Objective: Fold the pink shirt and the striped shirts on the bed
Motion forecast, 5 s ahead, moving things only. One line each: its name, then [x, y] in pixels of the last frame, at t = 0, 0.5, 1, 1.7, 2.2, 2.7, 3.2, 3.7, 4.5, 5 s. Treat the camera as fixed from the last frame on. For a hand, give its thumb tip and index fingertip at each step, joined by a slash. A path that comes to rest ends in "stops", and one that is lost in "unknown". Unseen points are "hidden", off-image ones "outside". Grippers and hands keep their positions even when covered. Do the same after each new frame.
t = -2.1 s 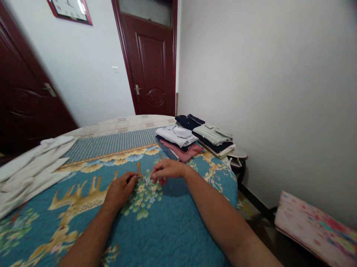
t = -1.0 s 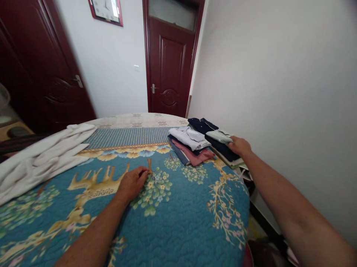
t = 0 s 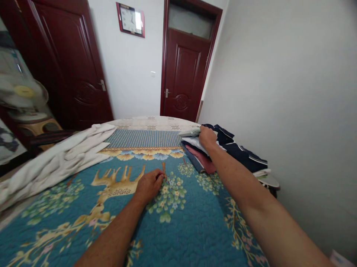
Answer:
pale green striped shirt: [192, 132] [185, 135] [179, 137] stops
navy polo with white-trimmed collar: [245, 156] [245, 156] [245, 156] [247, 154] [265, 132] [211, 123] [206, 133] [215, 129] [202, 128] [203, 134]
white T-shirt with red logo: [261, 173] [261, 173] [261, 173] [255, 155] [251, 144] [202, 128] [197, 138] [208, 149] stops
light green printed T-shirt: [246, 167] [246, 167] [246, 167] [246, 167] [246, 167] [246, 167] [246, 167] [246, 167] [246, 167] [254, 167]
right hand: [203, 132]/[200, 131] [191, 138]/[190, 131] [225, 153]/[231, 140] [244, 167]/[247, 153] [268, 145]/[269, 144] [217, 139]/[217, 130] [211, 147]/[210, 139] [220, 135]/[218, 136] [204, 138]/[206, 136] [228, 158]/[231, 148]

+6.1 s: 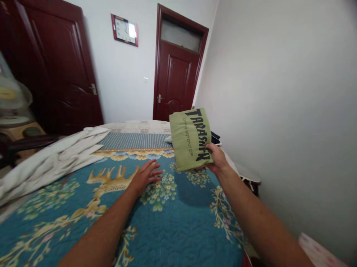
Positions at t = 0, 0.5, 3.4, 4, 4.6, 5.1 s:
light green printed T-shirt: [191, 139] [142, 167] [137, 173] [123, 186] [130, 193] [57, 142]
left hand: [156, 163]/[157, 160] [141, 159]/[152, 159] [99, 165]/[92, 161] [80, 158]/[85, 145] [107, 158]/[111, 153] [8, 164]/[6, 159]
right hand: [204, 146]/[200, 144] [154, 187]/[155, 166] [180, 164]/[179, 155] [176, 175]/[172, 177] [163, 166]/[163, 171] [119, 141]/[118, 136]

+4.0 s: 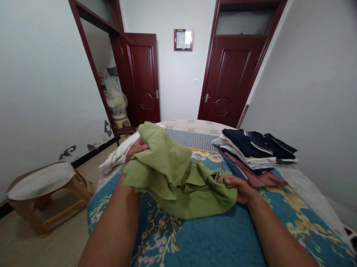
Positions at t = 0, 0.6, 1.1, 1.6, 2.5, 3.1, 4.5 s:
light green printed T-shirt: [178, 178] [187, 189] [141, 133] [145, 132] [150, 132] stops
stack of folded pink, blue and white shirts: [257, 174] [257, 174] [257, 174] [257, 174] [257, 174] [249, 167] [230, 161]
left hand: [153, 147]/[155, 137] [167, 150]/[169, 146] [120, 141]/[119, 139] unknown
right hand: [226, 183]/[220, 183] [211, 169]/[210, 173] [174, 136]/[173, 131] [177, 171]/[171, 170] [194, 190]/[190, 183] [280, 163]/[275, 154] [268, 158]/[273, 155]

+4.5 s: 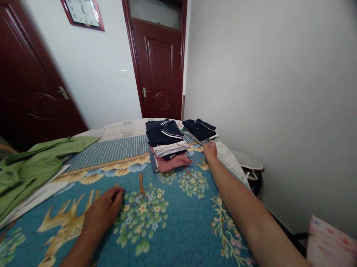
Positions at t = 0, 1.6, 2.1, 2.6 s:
navy buttoned polo with thin piping: [200, 129] [205, 154] [200, 154] [200, 154]
cream and gray shirt: [208, 139] [215, 174] [206, 172] [206, 172]
right hand: [200, 144]/[203, 139] [207, 148]/[207, 148] unknown

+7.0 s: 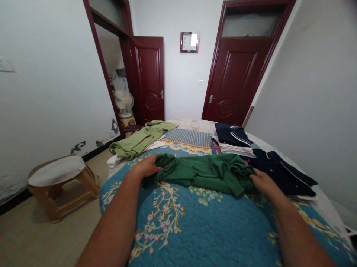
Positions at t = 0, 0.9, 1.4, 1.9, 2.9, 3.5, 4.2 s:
navy buttoned polo with thin piping: [282, 173] [282, 173] [282, 173] [282, 173] [282, 173] [282, 173] [276, 165]
dark green T-shirt: [202, 172] [147, 120] [141, 138] [143, 136] [138, 134] [151, 132] [151, 132]
left hand: [163, 170]/[165, 160] [118, 138]/[120, 135] [111, 147]/[113, 142] [146, 144]/[148, 141] [177, 122]/[176, 116] [178, 149]/[182, 148] [194, 161]/[193, 161]
right hand: [249, 175]/[247, 169] [185, 124]/[191, 114] [185, 164]/[182, 159] [196, 181]/[190, 173] [197, 184]/[189, 174] [197, 181]/[191, 174] [266, 176]/[279, 167]

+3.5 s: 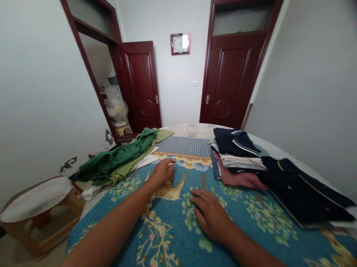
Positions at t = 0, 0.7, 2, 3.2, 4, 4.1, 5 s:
navy buttoned polo with thin piping: [304, 191] [292, 177] [291, 174] [293, 175] [267, 184] [266, 182] [288, 183]
cream and gray shirt: [335, 225] [340, 217] [276, 189] [282, 190] [260, 215] [259, 215] [199, 202]
left hand: [172, 165]/[176, 163] [191, 183]/[190, 181] [192, 188]/[195, 187] [195, 187]/[195, 186] [213, 196]/[210, 186] [235, 201]/[228, 186] [182, 175]/[181, 171]
right hand: [196, 209]/[188, 199] [283, 195]/[299, 182] [295, 203]/[305, 188] [302, 188]/[291, 182] [266, 210]/[271, 180] [257, 208]/[266, 178] [286, 199]/[280, 185]

